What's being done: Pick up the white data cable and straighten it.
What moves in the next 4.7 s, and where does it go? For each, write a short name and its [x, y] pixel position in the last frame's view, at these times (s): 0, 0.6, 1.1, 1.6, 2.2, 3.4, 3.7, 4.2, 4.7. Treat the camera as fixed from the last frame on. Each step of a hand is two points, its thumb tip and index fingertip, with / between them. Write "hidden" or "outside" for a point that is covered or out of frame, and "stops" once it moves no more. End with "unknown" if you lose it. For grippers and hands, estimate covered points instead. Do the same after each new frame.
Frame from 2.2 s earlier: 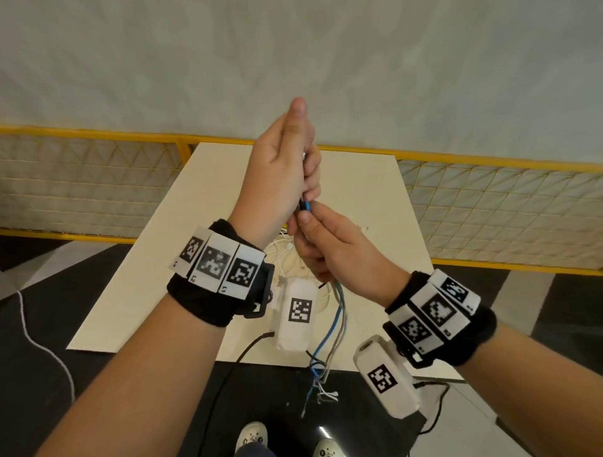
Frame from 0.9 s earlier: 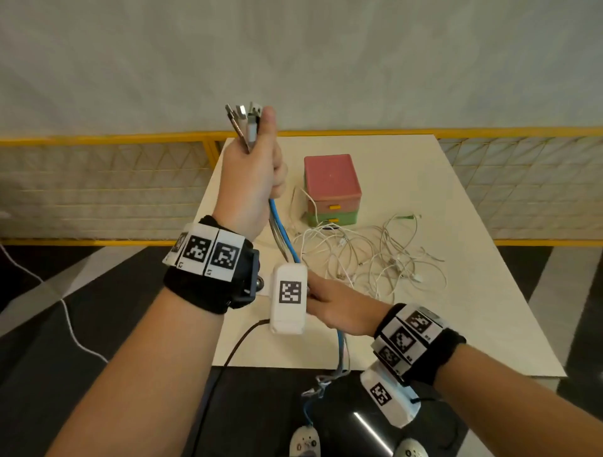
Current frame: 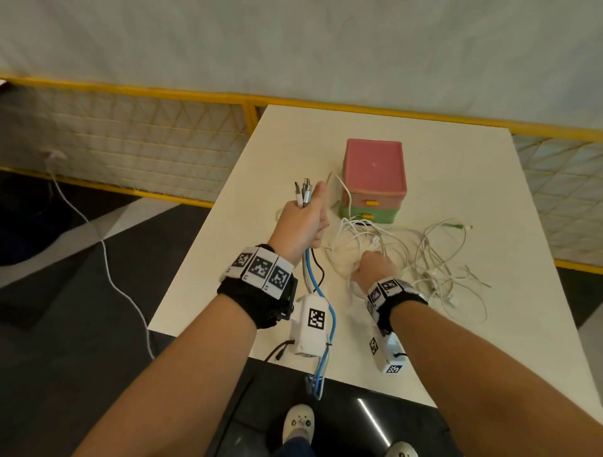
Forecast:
bundle of blue, black and white cables: [309, 273] [313, 293] [359, 274] [364, 296] [287, 252] [310, 277] [299, 363] [307, 296] [309, 295]
white data cable: [360, 250] [366, 241] [386, 258] [383, 272] [356, 231] [405, 184] [406, 184] [426, 158] [431, 140]
left hand: [324, 183]/[313, 216] [353, 217]/[359, 251] [384, 180]/[407, 195] [386, 162]/[382, 205] [296, 41]/[344, 125] [380, 150]/[374, 184] [373, 159]/[388, 112] [363, 91]/[362, 143] [346, 67]/[354, 116]
right hand: [359, 263]/[364, 262] [374, 240]/[372, 236] [386, 260]/[378, 262] [379, 251]/[369, 267] [404, 251]/[400, 268] [428, 201]/[414, 219] [421, 196]/[414, 219] [460, 191]/[450, 214] [482, 192]/[464, 204]

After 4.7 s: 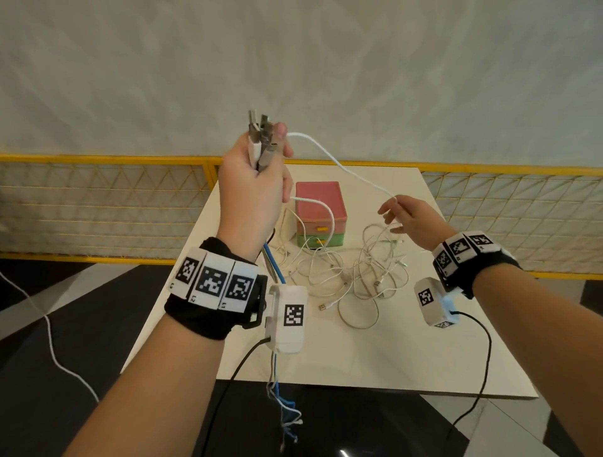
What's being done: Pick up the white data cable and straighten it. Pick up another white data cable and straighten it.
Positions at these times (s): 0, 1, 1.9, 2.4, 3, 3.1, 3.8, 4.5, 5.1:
bundle of blue, black and white cables: [275, 268] [309, 291] [297, 267] [282, 272] [277, 305] [274, 304] [297, 312] [279, 268] [279, 335]
white data cable: [344, 169] [369, 332] [346, 420] hidden hidden hidden hidden hidden hidden
white data cable: hidden hidden [323, 283] [323, 283] [325, 291] [324, 292] [318, 260] [306, 236] [321, 194]
left hand: [279, 126]/[288, 151] [357, 182]/[384, 218] [237, 131]/[260, 182] [256, 135]/[275, 183] [290, 215]/[286, 253] [286, 211]/[278, 247] [319, 225]/[326, 245] [250, 168]/[269, 199] [305, 181]/[303, 211]
right hand: [389, 202]/[380, 213] [313, 262]/[304, 266] [319, 314]/[319, 320] [316, 382]/[300, 349] [344, 306]/[332, 299] [341, 304]/[331, 301] [323, 258]/[322, 270] [334, 251]/[339, 266] [334, 201]/[338, 217]

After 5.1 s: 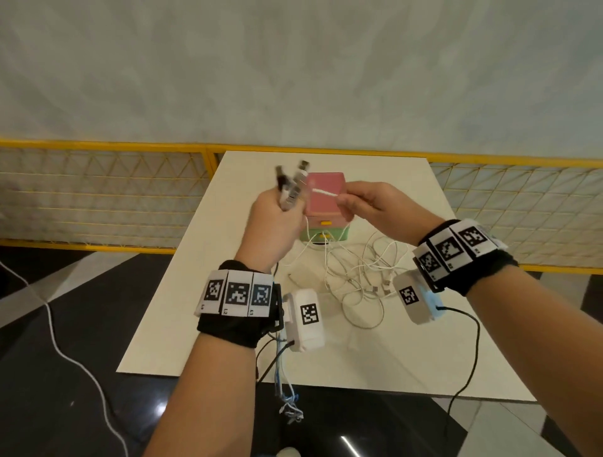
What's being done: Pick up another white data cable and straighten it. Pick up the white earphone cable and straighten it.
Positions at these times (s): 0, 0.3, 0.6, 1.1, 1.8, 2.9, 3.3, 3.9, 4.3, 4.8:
bundle of blue, black and white cables: [280, 344] [272, 347] [271, 347] [271, 340] [265, 317] [350, 318] [364, 320] [383, 306] [340, 270] [291, 283]
white data cable: [330, 194] [324, 197] [330, 199] [331, 176] [315, 145] [376, 400] hidden hidden hidden hidden
left hand: [310, 176]/[307, 209] [281, 169]/[292, 174] [308, 181]/[304, 209] [306, 164]/[304, 194] [243, 114]/[260, 145] [396, 195]/[412, 224] [392, 185]/[379, 189] [401, 176]/[406, 215] [317, 128]/[313, 176] [302, 183]/[299, 219]
right hand: [340, 197]/[345, 215] [342, 211]/[346, 229] [346, 198]/[346, 214] [344, 180]/[344, 194] [363, 164]/[359, 180] [338, 254]/[329, 270] [351, 235]/[351, 261] [360, 222]/[363, 235] [330, 267]/[331, 270] [337, 311]/[335, 309]

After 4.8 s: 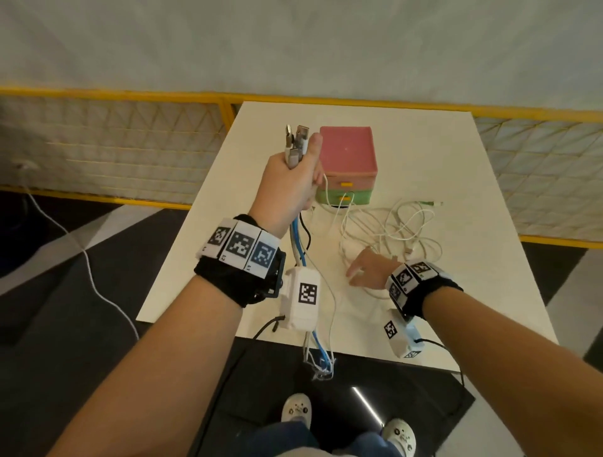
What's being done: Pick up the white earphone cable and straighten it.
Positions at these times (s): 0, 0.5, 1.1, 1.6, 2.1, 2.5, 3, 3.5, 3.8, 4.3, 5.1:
bundle of blue, black and white cables: [300, 250] [305, 255] [352, 260] [343, 239] [324, 212] [313, 219] [289, 201] [308, 312] [330, 255] [296, 256] [307, 288]
thin white earphone cable: [356, 250] [355, 227] [377, 233] [371, 227] [369, 207] [376, 192] [350, 189] [372, 197] [385, 215] [383, 152] [384, 153]
left hand: [319, 134]/[312, 177] [325, 167]/[329, 198] [377, 186]/[388, 202] [345, 112]/[359, 144] [305, 42]/[325, 105] [310, 51]/[348, 110] [285, 4]/[309, 93] [368, 181]/[369, 211] [408, 174]/[396, 196] [316, 109]/[313, 123] [315, 95]/[319, 116]
right hand: [351, 279]/[350, 276] [358, 241]/[362, 227] [372, 233]/[373, 232] [376, 236]/[378, 261] [390, 235]/[385, 251] [398, 229]/[391, 180] [388, 218]/[384, 232] [390, 158]/[380, 168] [400, 178]/[384, 152] [430, 176]/[408, 176] [420, 159]/[409, 167]

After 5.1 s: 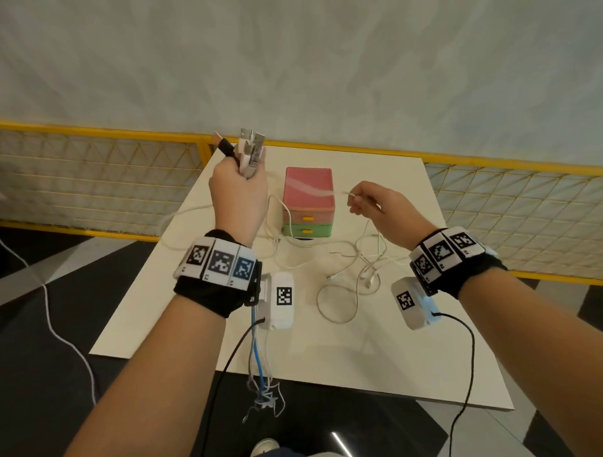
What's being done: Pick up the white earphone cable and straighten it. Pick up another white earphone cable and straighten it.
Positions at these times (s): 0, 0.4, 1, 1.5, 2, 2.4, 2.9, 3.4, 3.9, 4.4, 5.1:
bundle of blue, black and white cables: [254, 311] [262, 321] [253, 266] [253, 275] [316, 306] [356, 319] [325, 285] [300, 296] [290, 266] [278, 269] [298, 278]
thin white earphone cable: [325, 192] [338, 173] [332, 147] [354, 329] [334, 355] hidden hidden hidden hidden hidden hidden
thin white earphone cable: hidden hidden hidden hidden hidden hidden hidden hidden [356, 271] [356, 269] [339, 244]
left hand: [262, 145]/[267, 161] [307, 155]/[304, 181] [282, 136]/[290, 164] [302, 172]/[309, 188] [376, 179]/[384, 247] [366, 188]/[365, 239] [293, 134]/[286, 191] [316, 191]/[330, 207] [272, 143]/[257, 183] [282, 174]/[274, 205] [294, 182]/[318, 199]
right hand: [358, 198]/[350, 205] [345, 185]/[340, 186] [373, 183]/[370, 172] [334, 294]/[326, 277] [320, 259]/[306, 263] [336, 263]/[328, 270] [331, 303]/[336, 320] [292, 277]/[287, 266] [299, 318]/[296, 302] [356, 242]/[357, 245] [337, 257]/[329, 243]

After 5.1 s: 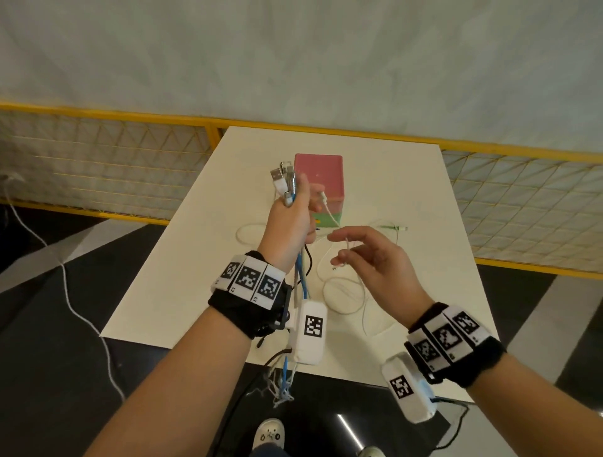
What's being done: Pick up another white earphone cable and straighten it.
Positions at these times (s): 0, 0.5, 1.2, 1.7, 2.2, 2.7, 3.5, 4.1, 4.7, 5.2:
bundle of blue, black and white cables: [301, 273] [313, 277] [281, 237] [286, 275] [276, 266] [263, 332] [268, 251] [284, 265] [332, 313] [393, 334]
thin white earphone cable: [345, 240] [342, 252] [333, 230] [360, 232] [355, 196] [341, 177] [349, 130] [372, 172] [386, 391] hidden
left hand: [300, 173]/[325, 191] [343, 196]/[359, 204] [266, 113]/[270, 127] [362, 191]/[357, 239] [308, 141]/[319, 160] [291, 130]/[297, 148] [275, 100]/[286, 121] [331, 115]/[337, 138] [404, 194]/[428, 247] [405, 173]/[407, 222]
right hand: [343, 253]/[335, 238] [339, 255]/[345, 241] [369, 245]/[368, 263] [354, 201]/[352, 217] [369, 196]/[370, 212] [368, 185]/[371, 204] [383, 139]/[378, 160] [382, 178]/[382, 194] [341, 288]/[338, 267] [363, 240]/[359, 263]

